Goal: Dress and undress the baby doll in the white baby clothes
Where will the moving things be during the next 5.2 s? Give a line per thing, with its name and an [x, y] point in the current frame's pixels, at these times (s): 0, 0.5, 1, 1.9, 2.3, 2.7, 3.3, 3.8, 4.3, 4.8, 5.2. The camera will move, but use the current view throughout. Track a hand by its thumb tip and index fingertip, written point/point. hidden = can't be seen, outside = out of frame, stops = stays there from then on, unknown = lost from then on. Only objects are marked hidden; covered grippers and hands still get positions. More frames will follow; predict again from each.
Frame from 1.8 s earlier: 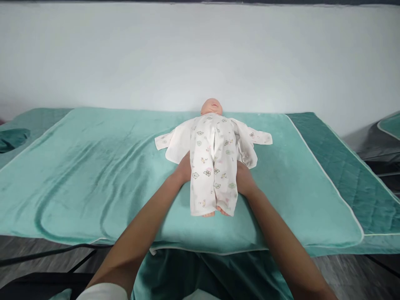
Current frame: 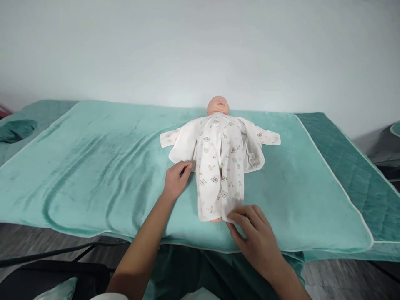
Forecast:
white printed baby shirt: [219, 140] [219, 140] [219, 140] [221, 138] [222, 137] [223, 132] [216, 141] stops
left hand: [190, 165]/[193, 167] [190, 165]/[192, 167] [188, 163]/[191, 165] [188, 139]/[188, 142] [216, 154]/[216, 152] [222, 159]/[219, 165] [214, 118]/[213, 118] [216, 110]/[214, 112] [217, 113]/[217, 115] [219, 116]/[216, 113] [217, 115]/[216, 117]
right hand: [232, 221]/[227, 218] [221, 210]/[216, 210] [232, 219]/[227, 217] [259, 140]/[263, 143] [261, 141]/[260, 140] [234, 149]/[235, 148] [221, 119]/[224, 120] [224, 116]/[224, 120] [220, 115]/[219, 116] [217, 124]/[217, 120] [216, 125]/[216, 117]

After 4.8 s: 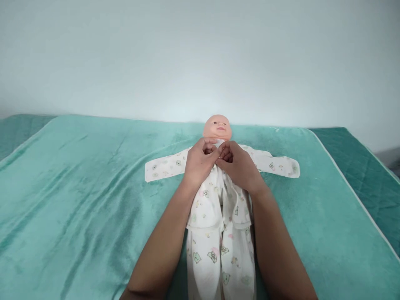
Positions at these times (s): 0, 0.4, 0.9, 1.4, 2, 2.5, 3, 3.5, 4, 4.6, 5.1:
left hand: [222, 149]/[217, 142] [219, 148]/[218, 148] [217, 149]/[224, 151] [216, 154]/[216, 164] [220, 169]/[218, 174] [227, 167]/[224, 170] [225, 168]/[219, 168] [223, 170]/[223, 166] [225, 193]/[224, 195] [226, 194]/[218, 196] [228, 196]/[223, 195]
right hand: [219, 160]/[218, 154] [218, 162]/[217, 150] [221, 160]/[222, 164] [224, 172]/[225, 171] [227, 169]/[230, 174] [230, 166]/[231, 168] [223, 175]/[225, 170] [223, 181]/[223, 168] [233, 198]/[241, 207] [225, 192]/[231, 201] [225, 192]/[228, 202]

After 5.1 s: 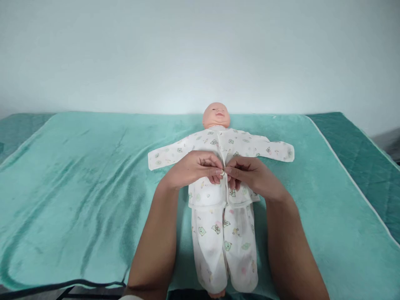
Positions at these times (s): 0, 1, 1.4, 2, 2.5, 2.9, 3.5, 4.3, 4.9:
white printed baby pants: [224, 228] [224, 228] [224, 228] [224, 228] [224, 228] [224, 228] [224, 228] [224, 228] [228, 238]
left hand: [227, 171]/[223, 172] [226, 170]/[221, 167] [225, 173]/[219, 171] [220, 162]/[225, 158] [217, 144]/[222, 132] [216, 144]/[220, 132] [175, 163]/[173, 149] [172, 236]/[172, 218] [211, 286]/[214, 287]
right hand: [225, 168]/[227, 179] [227, 161]/[230, 172] [223, 170]/[226, 171] [233, 166]/[232, 168] [225, 153]/[221, 140] [221, 149]/[216, 136] [259, 158]/[261, 144] [275, 220]/[279, 198] [262, 295]/[258, 299]

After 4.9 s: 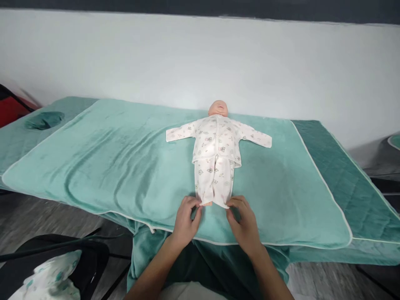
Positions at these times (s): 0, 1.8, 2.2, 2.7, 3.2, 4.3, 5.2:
white baby garment with teal prints: [50, 279] [134, 169] [211, 157] [280, 167] [288, 179] stops
left hand: [199, 205]/[201, 203] [146, 178]/[127, 170] [223, 163]/[219, 152] [203, 145]/[203, 142] [213, 117]/[217, 115] [213, 117]/[219, 116] [212, 120]/[220, 121]
right hand: [230, 208]/[227, 206] [214, 205]/[223, 165] [216, 176]/[225, 152] [281, 181]/[285, 167] [228, 142]/[230, 129] [219, 118]/[215, 116] [221, 120]/[218, 113]

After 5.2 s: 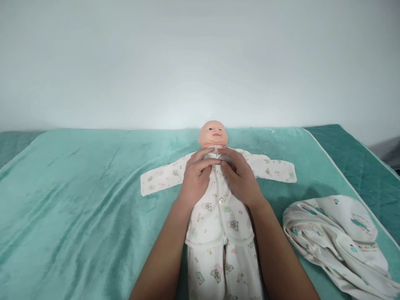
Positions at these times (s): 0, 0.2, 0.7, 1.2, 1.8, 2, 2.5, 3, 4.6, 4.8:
white printed baby shirt: [218, 192] [218, 191] [219, 192] [220, 193] [218, 193] [218, 193] [219, 193] [221, 195] [257, 196] [247, 170]
left hand: [209, 162]/[223, 163] [209, 162]/[221, 161] [209, 162]/[217, 162] [218, 175]/[220, 172] [216, 176]/[217, 178] [217, 177]/[217, 178] [217, 175]/[215, 179] [224, 204]/[222, 200] [165, 163]/[166, 165] [193, 167]/[191, 163]
right hand: [224, 163]/[217, 153] [225, 162]/[219, 156] [225, 162]/[220, 162] [222, 164]/[219, 165] [220, 165]/[218, 174] [220, 166]/[219, 174] [220, 166]/[220, 174] [235, 157]/[231, 167] [277, 166]/[269, 165] [248, 170]/[251, 162]

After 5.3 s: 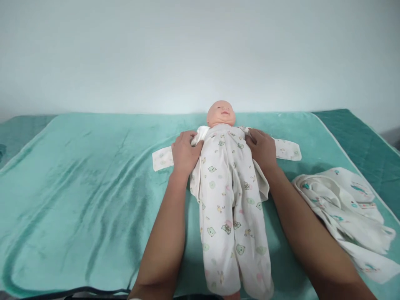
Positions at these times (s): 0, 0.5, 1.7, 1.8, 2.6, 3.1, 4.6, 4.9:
baby doll: [228, 167] [227, 167] [227, 172] [227, 173] [243, 172] [236, 177] [223, 173] [219, 173]
white printed baby shirt: [256, 165] [262, 160] [190, 173] [190, 173] [198, 169] [198, 173] [259, 169] [259, 166]
left hand: [200, 142]/[199, 136] [176, 144]/[182, 133] [188, 152]/[195, 137] [188, 153]/[194, 136] [172, 151]/[176, 140] [189, 149]/[190, 138] [260, 143]/[259, 142] [256, 138]/[255, 136]
right hand: [248, 138]/[243, 133] [265, 135]/[266, 124] [206, 143]/[202, 140] [196, 145]/[195, 143] [210, 134]/[208, 130] [196, 146]/[196, 141] [268, 142]/[262, 133] [273, 141]/[268, 132]

